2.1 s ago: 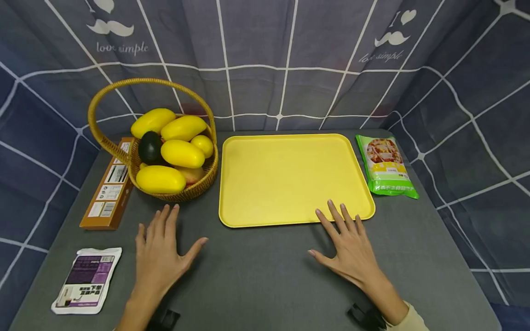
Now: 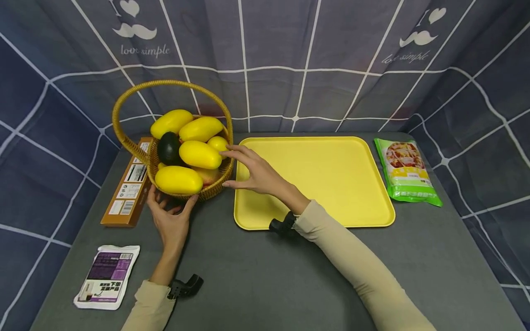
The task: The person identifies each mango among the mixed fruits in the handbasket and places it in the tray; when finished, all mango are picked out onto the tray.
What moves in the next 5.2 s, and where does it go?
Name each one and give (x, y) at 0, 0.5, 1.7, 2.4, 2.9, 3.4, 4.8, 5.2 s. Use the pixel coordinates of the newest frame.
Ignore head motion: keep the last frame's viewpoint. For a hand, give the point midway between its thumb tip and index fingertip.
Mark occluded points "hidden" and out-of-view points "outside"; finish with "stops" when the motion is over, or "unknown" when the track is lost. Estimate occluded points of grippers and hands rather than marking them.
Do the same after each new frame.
yellow mango: (200, 154) (200, 154) (200, 155) (217, 153) (236, 157) (253, 156) (257, 158) (257, 158)
right hand: (219, 170) (206, 158) (199, 158) (216, 159) (235, 164) (250, 161) stops

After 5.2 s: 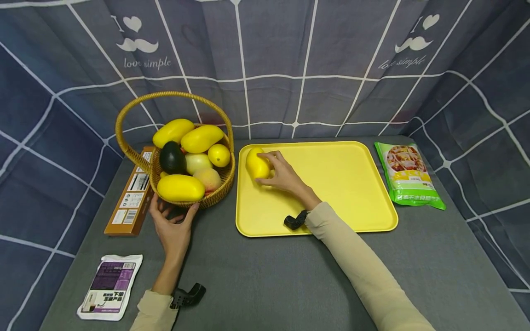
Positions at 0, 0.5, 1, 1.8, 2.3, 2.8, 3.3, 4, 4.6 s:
yellow mango: (181, 188) (181, 188) (181, 188) (181, 188) (181, 188) (180, 187) (183, 183) (201, 175) (221, 172)
right hand: (254, 168) (254, 168) (253, 166) (197, 178) (182, 184) (180, 191) (183, 188) (202, 181) (222, 179)

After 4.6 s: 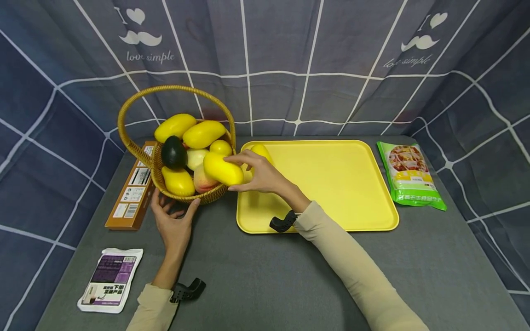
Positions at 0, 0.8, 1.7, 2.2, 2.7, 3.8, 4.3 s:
yellow mango: (223, 168) (262, 154) (288, 156) (285, 158) stops
right hand: (224, 176) (264, 161) (286, 159) (283, 161) (281, 163) (281, 160) (247, 160)

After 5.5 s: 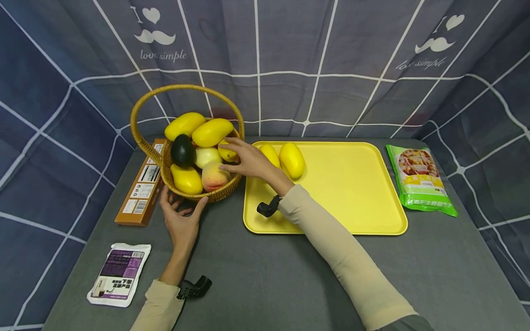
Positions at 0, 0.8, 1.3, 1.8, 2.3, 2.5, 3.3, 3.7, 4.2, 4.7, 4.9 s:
yellow mango: (229, 151) (229, 149) (229, 151) (228, 149) (228, 149) (230, 149) (252, 161) (262, 177) (266, 194) stops
right hand: (215, 156) (220, 164) (221, 162) (218, 159) (220, 158) (223, 157) (249, 173) (261, 190) (266, 207) stops

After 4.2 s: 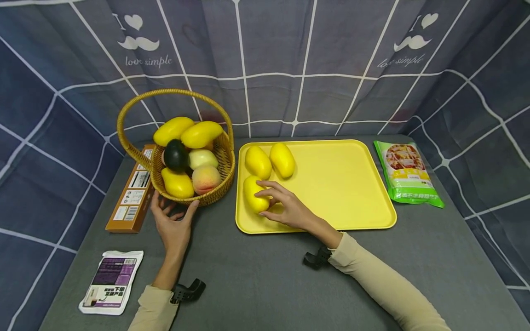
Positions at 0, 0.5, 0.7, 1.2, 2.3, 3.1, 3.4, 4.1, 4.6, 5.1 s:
yellow mango: (202, 134) (202, 134) (202, 134) (202, 134) (202, 134) (202, 134) (202, 134) (197, 134) (196, 137) (202, 153)
right hand: (257, 207) (256, 210) (257, 207) (258, 206) (264, 205) (220, 165) (201, 151) (186, 137) (184, 142) (190, 158)

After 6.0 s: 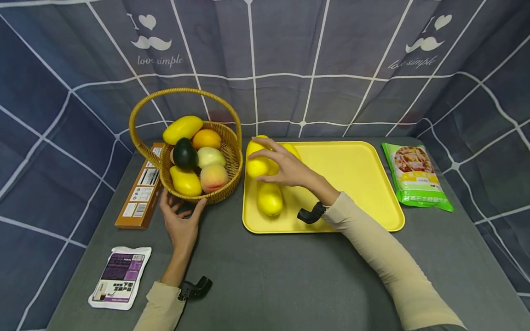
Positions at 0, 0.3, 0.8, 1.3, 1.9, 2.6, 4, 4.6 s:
yellow mango: (260, 157) (282, 152) (315, 154) (315, 158) stops
right hand: (250, 170) (273, 163) (306, 159) (309, 165) (309, 165) (301, 160) (200, 153) (185, 138)

